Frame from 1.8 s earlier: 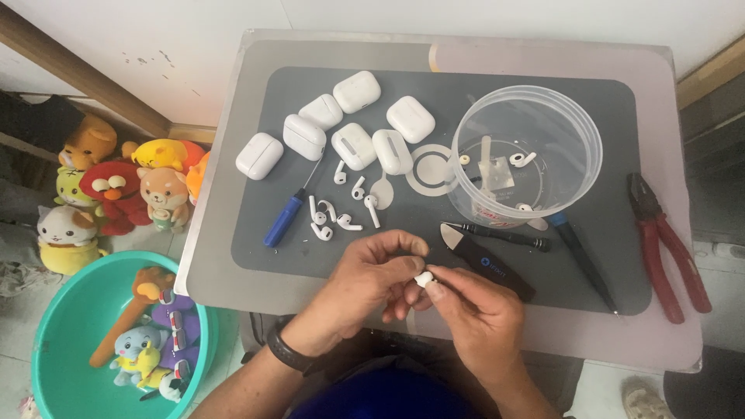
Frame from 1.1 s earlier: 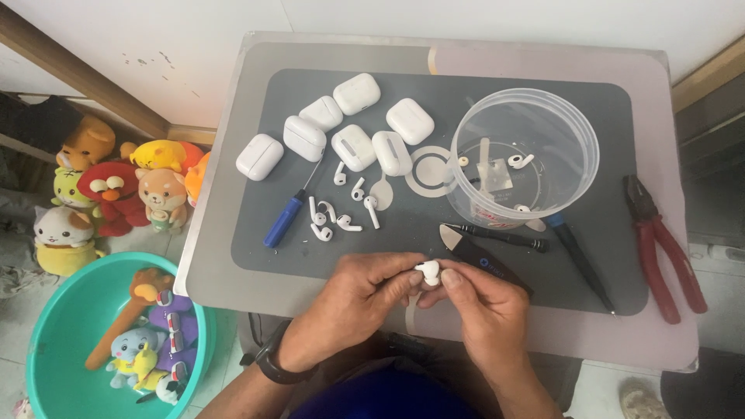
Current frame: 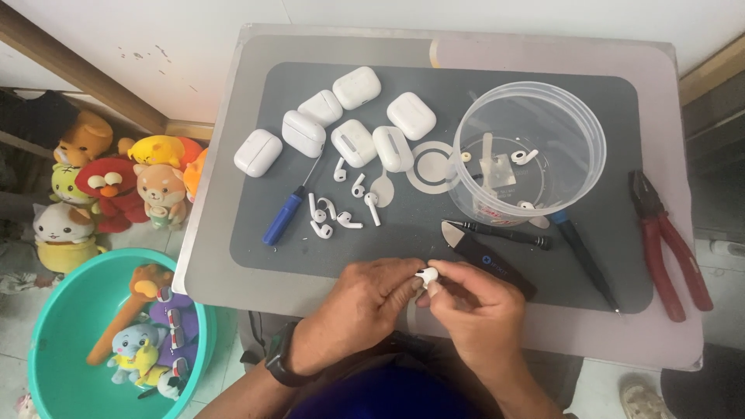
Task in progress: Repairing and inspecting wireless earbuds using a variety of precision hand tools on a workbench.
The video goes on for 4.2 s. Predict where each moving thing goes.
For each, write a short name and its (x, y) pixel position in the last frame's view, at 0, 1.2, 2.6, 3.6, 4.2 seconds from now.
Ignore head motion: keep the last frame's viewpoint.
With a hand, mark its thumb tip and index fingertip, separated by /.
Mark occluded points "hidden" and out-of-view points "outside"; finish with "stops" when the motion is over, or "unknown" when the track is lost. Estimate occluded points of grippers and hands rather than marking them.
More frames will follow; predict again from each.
white wireless earbud: (428, 276) (422, 268) (426, 260) (434, 247) (435, 246)
black pry tool with metal blade: (487, 260) (487, 260) (464, 302) (379, 284) (396, 266)
left hand: (423, 278)/(417, 299) (415, 279)/(426, 257) (414, 268)/(419, 256) (384, 293)/(384, 265) (387, 279)/(399, 256)
right hand: (428, 287)/(430, 266) (430, 277)/(430, 254) (478, 340)/(485, 308) (424, 251)/(445, 235) (442, 255)/(449, 245)

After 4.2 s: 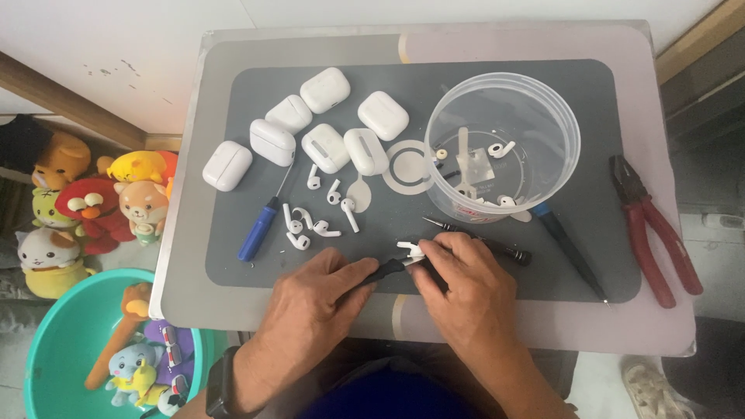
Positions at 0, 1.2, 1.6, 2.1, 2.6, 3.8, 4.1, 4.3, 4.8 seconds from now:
black pry tool with metal blade: (372, 275) (361, 265) (363, 263) (375, 267) (353, 276) (385, 246) (392, 246) (395, 248) (389, 266)
left hand: (365, 288)/(375, 263) (369, 271)/(376, 254) (371, 269)/(378, 251) (372, 279)/(374, 259) (344, 289)/(343, 281) (389, 256)/(394, 237) (397, 257)/(405, 237) (400, 259)/(408, 239) (399, 274)/(404, 253)

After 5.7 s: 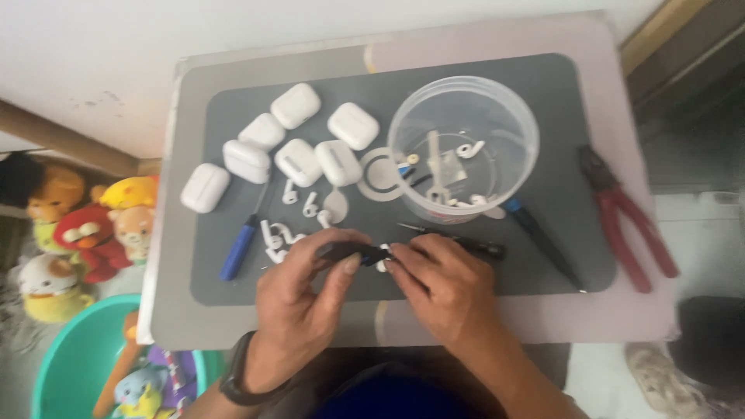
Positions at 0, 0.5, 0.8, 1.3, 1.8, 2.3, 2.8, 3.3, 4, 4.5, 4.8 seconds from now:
white wireless earbud: (383, 261) (386, 260) (386, 260) (382, 259) (376, 255) (376, 257) (375, 255) (375, 255) (367, 251) (373, 245) (391, 267)
black pry tool with metal blade: (352, 253) (263, 253) (287, 262) (338, 274) (333, 282) (337, 282) (344, 294) (361, 303) (327, 273) (315, 285) (315, 285)
blue-handled screwdriver: (243, 240) (243, 240) (243, 240) (243, 240) (243, 240) (243, 240) (243, 240) (243, 240) (243, 240) (245, 234) (228, 308)
left hand: (351, 258)/(355, 239) (231, 254)/(226, 224) (268, 265)/(263, 248) (344, 282)/(347, 265) (332, 285)/(342, 271) (331, 288)/(349, 273) (331, 298)/(358, 279) (351, 305)/(371, 287) (333, 288)/(337, 256) (247, 249)/(248, 227) (251, 306)/(258, 309)
right hand: (389, 256)/(394, 249) (504, 237)/(498, 235) (503, 229)/(500, 258) (393, 266)/(393, 254) (382, 265)/(379, 245) (382, 266)/(376, 243) (389, 263)/(376, 242) (387, 268)/(378, 244) (371, 264)/(377, 234) (372, 257)/(380, 235) (395, 271)/(400, 265)

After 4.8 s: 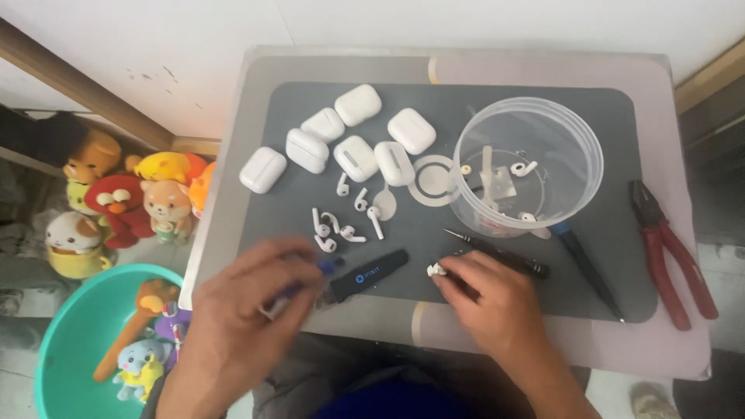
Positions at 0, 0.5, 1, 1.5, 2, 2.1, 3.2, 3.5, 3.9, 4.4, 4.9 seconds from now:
white wireless earbud: (436, 270) (441, 274) (440, 270) (429, 273) (430, 273) (430, 273) (447, 270) (444, 264) (438, 262) (421, 258) (421, 257)
blue-handled screwdriver: (300, 283) (384, 264) (394, 259) (389, 229) (368, 238) (368, 240) (432, 246) (436, 239) (418, 219) (392, 216) (390, 232)
left hand: (313, 285)/(322, 289) (406, 284)/(404, 269) (414, 275)/(418, 254) (418, 246)/(411, 235) (393, 253)/(390, 243) (392, 255)/(391, 242) (431, 257)/(404, 268) (437, 251)/(422, 260) (426, 227)/(424, 233) (411, 223)/(409, 224) (417, 248)/(413, 248)
right hand: (439, 274)/(444, 269) (453, 281)/(448, 277) (454, 283)/(450, 276) (451, 288)/(443, 285) (436, 284)/(445, 264) (436, 281)/(443, 266) (450, 267)/(453, 270) (452, 263)/(449, 262) (451, 258)/(446, 261) (427, 256)/(427, 263) (424, 252)/(428, 264)

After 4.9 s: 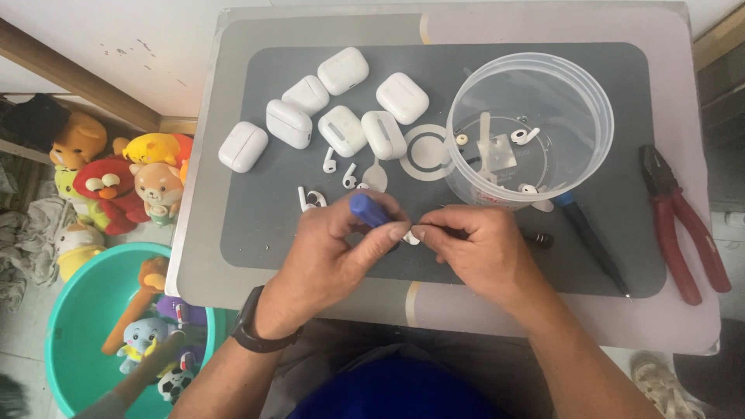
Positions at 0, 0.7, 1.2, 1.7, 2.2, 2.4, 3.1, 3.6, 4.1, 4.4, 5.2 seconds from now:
blue-handled screwdriver: (371, 213) (377, 238) (376, 241) (384, 232) (385, 232) (387, 239) (380, 216) (352, 208) (367, 216) (367, 217) (377, 217)
left hand: (404, 229)/(401, 228) (382, 246)/(405, 238) (380, 246)/(407, 246) (402, 246)/(411, 240) (378, 245)/(411, 239) (400, 245)/(416, 238) (408, 228)/(408, 226) (384, 218)/(387, 211) (394, 230)/(396, 225) (395, 231)/(394, 228) (410, 231)/(408, 210)
right hand: (417, 231)/(421, 243) (421, 230)/(422, 241) (422, 229)/(424, 243) (425, 230)/(427, 244) (426, 229)/(431, 244) (425, 229)/(434, 247) (419, 225)/(425, 239) (416, 220)/(416, 234) (413, 222)/(415, 229) (412, 223)/(417, 232) (424, 218)/(417, 223)

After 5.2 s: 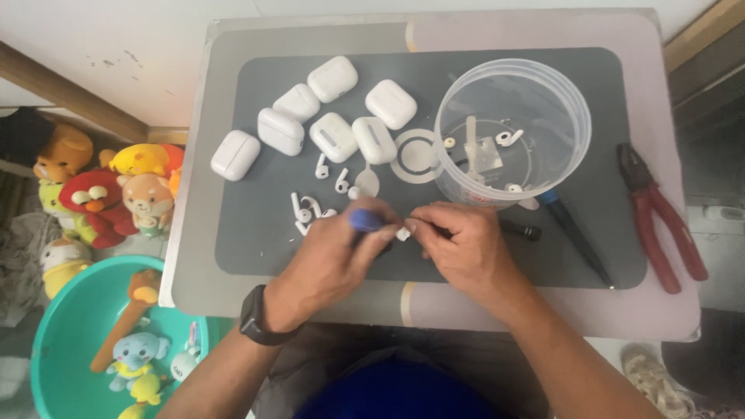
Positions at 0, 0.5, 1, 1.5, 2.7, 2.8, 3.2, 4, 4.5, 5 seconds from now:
white wireless earbud: (404, 233) (401, 232) (411, 237) (421, 242) (427, 239) (429, 242) (422, 246) (420, 261) (420, 259) (427, 249)
blue-handled screwdriver: (368, 220) (342, 222) (411, 220) (400, 205) (410, 255) (411, 259) (361, 206) (386, 232) stops
left hand: (400, 232)/(397, 213) (377, 225)/(371, 219) (415, 234)/(396, 249) (406, 219)/(400, 244) (416, 259)/(430, 246) (411, 262)/(425, 249) (384, 218)/(386, 204) (422, 248)/(417, 235) (426, 250)/(420, 235) (417, 239)/(415, 216)
right hand: (414, 220)/(407, 225) (420, 233)/(414, 235) (410, 245)/(425, 271) (413, 242)/(416, 237) (430, 256)/(427, 230) (433, 255)/(428, 234) (427, 248)/(422, 231) (428, 249)/(423, 242) stops

